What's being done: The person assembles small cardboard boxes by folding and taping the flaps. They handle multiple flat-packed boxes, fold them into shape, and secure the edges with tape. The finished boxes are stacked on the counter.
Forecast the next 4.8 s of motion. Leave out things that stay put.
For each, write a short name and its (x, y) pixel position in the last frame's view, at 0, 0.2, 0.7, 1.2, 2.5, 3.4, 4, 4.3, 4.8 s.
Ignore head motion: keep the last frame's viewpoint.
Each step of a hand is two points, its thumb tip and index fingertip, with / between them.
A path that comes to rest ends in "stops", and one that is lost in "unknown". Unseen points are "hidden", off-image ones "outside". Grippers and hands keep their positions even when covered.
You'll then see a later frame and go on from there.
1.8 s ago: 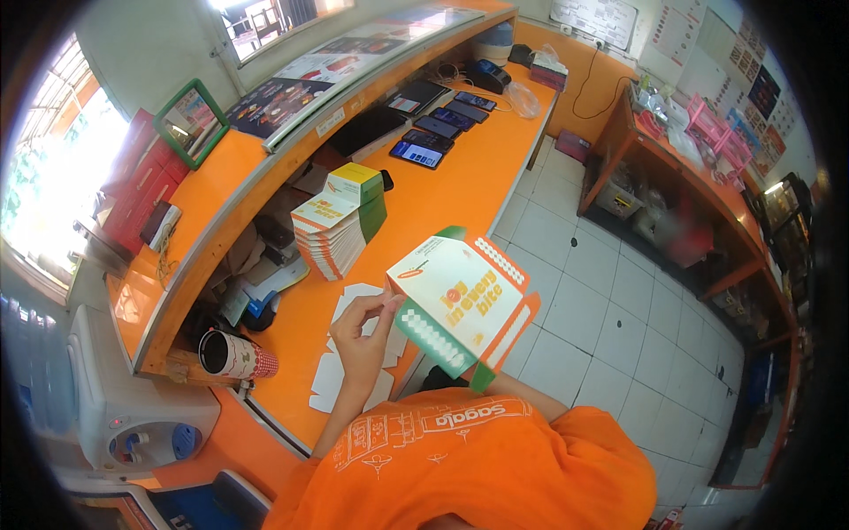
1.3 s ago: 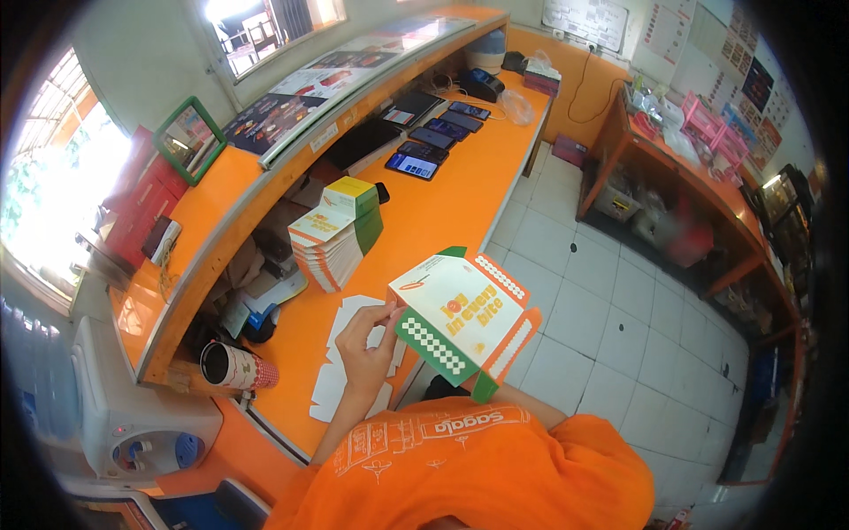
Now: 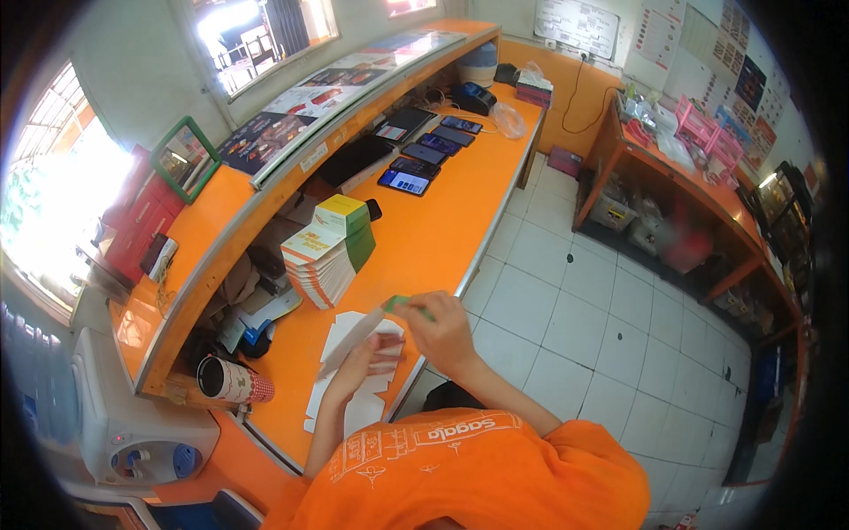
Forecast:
printed cardboard food box: (361, 337) (357, 318) (347, 348) (342, 325) (338, 311) (375, 309) (355, 317) stops
left hand: (375, 333)/(389, 339) (349, 316)/(365, 312) (389, 336)/(382, 324) (374, 333)/(374, 321) (363, 329)/(358, 317) (367, 333)/(350, 302) (387, 327)/(367, 305) (396, 326)/(379, 307) (389, 327)/(381, 309)
right hand: (413, 321)/(403, 308) (396, 343)/(383, 335) (402, 325)/(402, 318) (398, 334)/(397, 328) (382, 348)/(376, 321) (398, 331)/(392, 317) (396, 328)/(396, 323) (400, 327)/(404, 323) (404, 325)/(408, 320)

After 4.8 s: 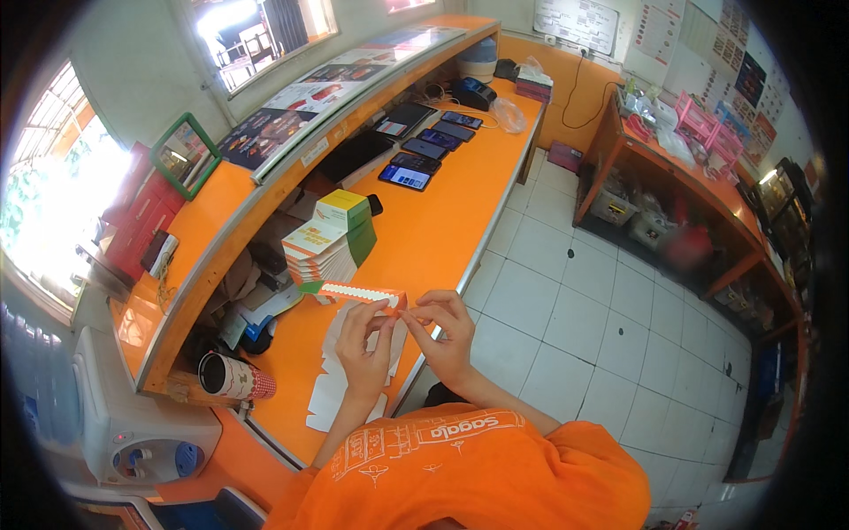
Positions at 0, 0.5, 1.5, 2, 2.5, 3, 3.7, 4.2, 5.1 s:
printed cardboard food box: (361, 305) (351, 304) (423, 335) (391, 300) (447, 300) (448, 312) (441, 306) (421, 278) (409, 347)
left hand: (392, 321)/(384, 302) (385, 319)/(372, 298) (404, 346)/(397, 305) (376, 328)/(396, 303) (408, 323)/(405, 311) (406, 316)/(400, 312) (398, 311)/(400, 307) (426, 320)/(414, 284) (374, 298)/(378, 301)
right hand: (406, 319)/(410, 313) (406, 322)/(409, 313) (451, 288)/(443, 263) (429, 298)/(418, 298) (427, 306)/(432, 297) (437, 310)/(437, 306) (409, 314)/(412, 303) (425, 297)/(417, 285) (462, 275)/(451, 283)

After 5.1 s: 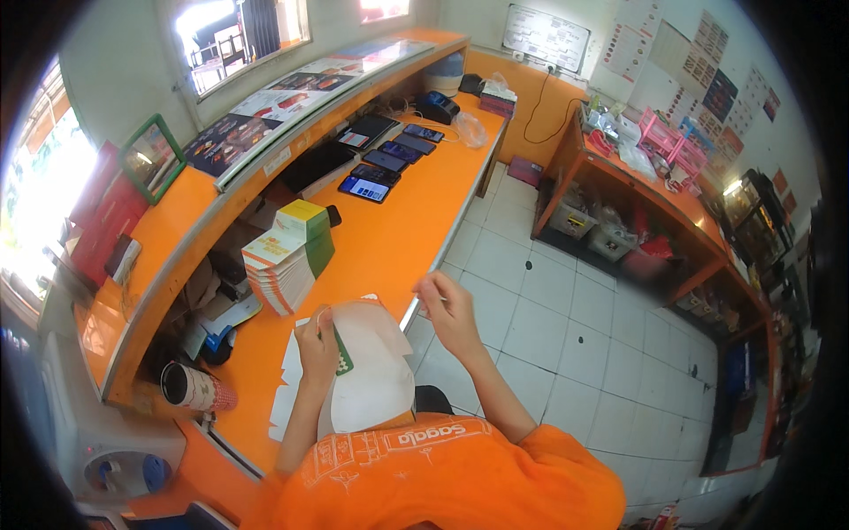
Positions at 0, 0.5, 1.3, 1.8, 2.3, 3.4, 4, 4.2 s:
printed cardboard food box: (367, 358) (378, 359) (361, 351) (365, 346) (340, 360) (288, 243) (293, 266) (286, 255)
left hand: (332, 309)/(335, 312) (362, 313)/(356, 300) (346, 337)/(336, 317) (328, 322)/(336, 315) (321, 325)/(302, 293) (262, 275)/(270, 261) (293, 315)/(289, 288) (272, 316)/(273, 283)
right hand: (418, 286)/(407, 294) (390, 307)/(394, 322) (380, 327)/(381, 314) (389, 328)/(381, 306) (400, 394)/(360, 391) (329, 241)/(293, 206) (327, 254)/(287, 227) (326, 260)/(303, 228)

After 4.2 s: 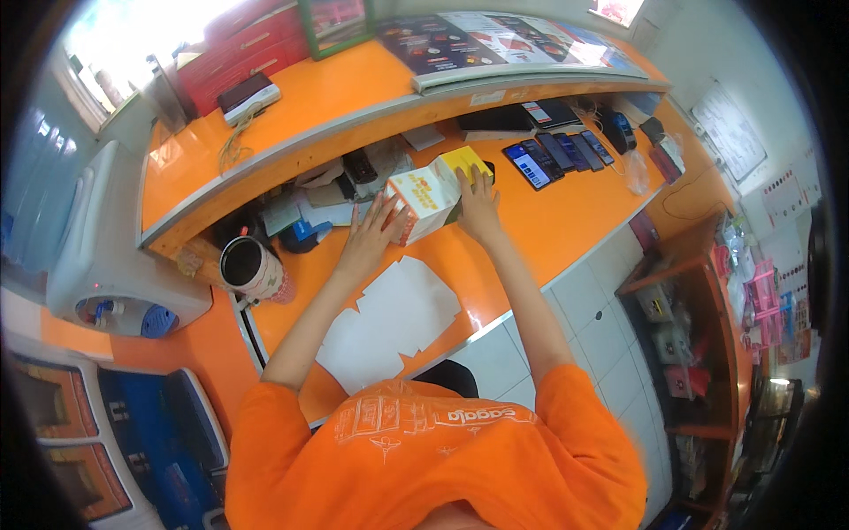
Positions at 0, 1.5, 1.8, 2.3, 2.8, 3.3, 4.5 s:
printed cardboard food box: (387, 325) (450, 257) (495, 290) (503, 291) (518, 298) (478, 336) (451, 288)
left hand: (380, 237)/(403, 207) (418, 296)/(418, 282) (444, 298)/(444, 285) (465, 296)/(465, 288) (469, 288)/(471, 278) (426, 254)/(416, 234) (473, 320)/(475, 302)
right hand: (462, 212)/(459, 170) (461, 287)/(470, 274) (479, 294)/(491, 284) (483, 299)/(498, 279) (472, 307)/(484, 275) (531, 289)/(542, 283) (491, 312)/(499, 304)

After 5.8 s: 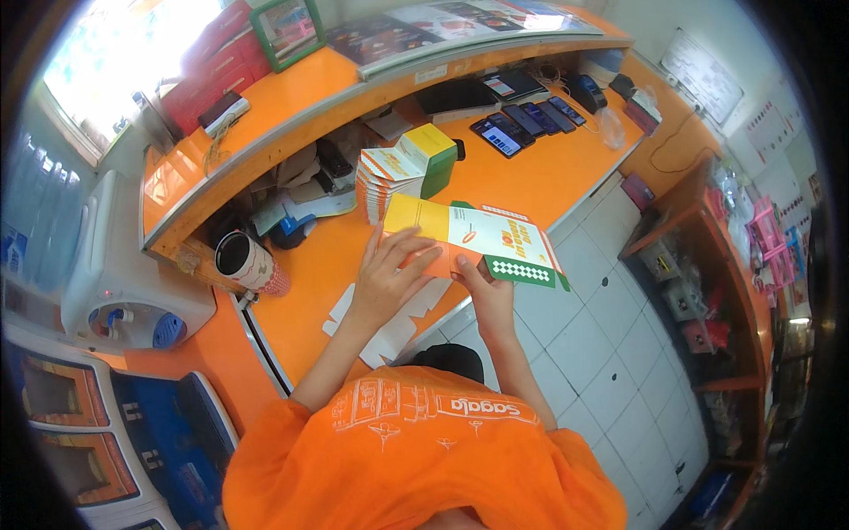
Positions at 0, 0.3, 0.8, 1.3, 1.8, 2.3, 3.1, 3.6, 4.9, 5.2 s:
printed cardboard food box: (467, 238) (470, 248) (479, 239) (485, 239) (483, 231) (489, 261) (439, 261) (401, 256) (405, 241) (419, 255)
left hand: (426, 271)/(429, 247) (426, 265)/(428, 253) (437, 253)/(440, 252) (442, 247)/(446, 245) (443, 251)/(438, 251) (433, 260)/(427, 241) (429, 266)/(440, 267) (434, 261)/(429, 248) (452, 283)/(449, 261) (406, 254)/(387, 226)
right hand: (464, 257)/(467, 247) (465, 256)/(472, 248) (454, 256)/(458, 236) (449, 257)/(453, 242) (450, 263)/(451, 246) (439, 279)/(446, 262) (473, 266)/(470, 253) (463, 259)/(464, 254) (431, 280)/(426, 262) (454, 271)/(440, 255)

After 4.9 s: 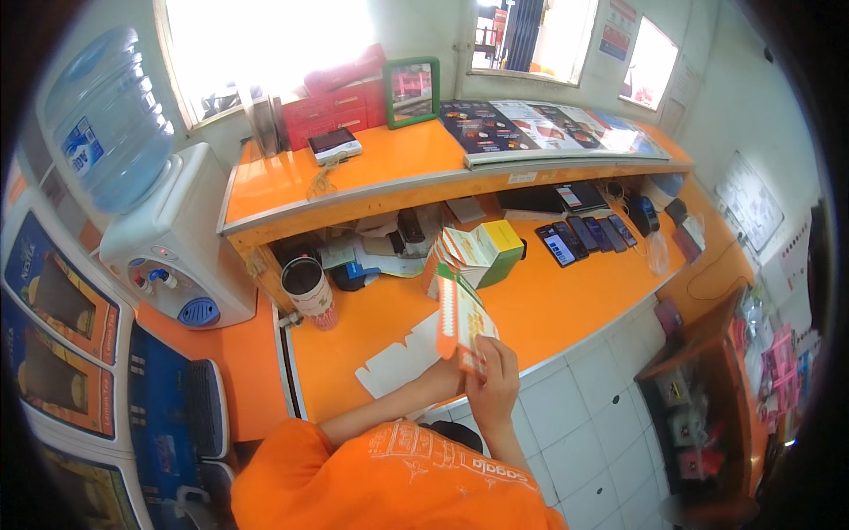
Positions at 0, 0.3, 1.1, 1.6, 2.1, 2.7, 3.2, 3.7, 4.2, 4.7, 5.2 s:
printed cardboard food box: (464, 321) (473, 335) (460, 355) (467, 343) (465, 341) (490, 374) (475, 321) (507, 373) (512, 365) (513, 324) (478, 349)
left hand: (492, 367)/(495, 348) (463, 332)/(449, 302) (478, 333)/(468, 312) (486, 352)/(490, 328) (483, 343)/(486, 320) (493, 371)/(496, 326) (470, 350)/(493, 339) (491, 359)/(493, 346) (492, 353)/(495, 347) (504, 365)/(511, 344) (490, 344)/(482, 312)
right hand: (478, 360)/(479, 344) (498, 358)/(492, 340) (491, 352)/(494, 347) (503, 350)/(503, 347) (496, 353)/(499, 349) (530, 348)/(532, 329) (514, 345)/(503, 339) (522, 351)/(530, 350) (503, 355)/(510, 348) (508, 352)/(513, 334) (490, 354)/(471, 350)

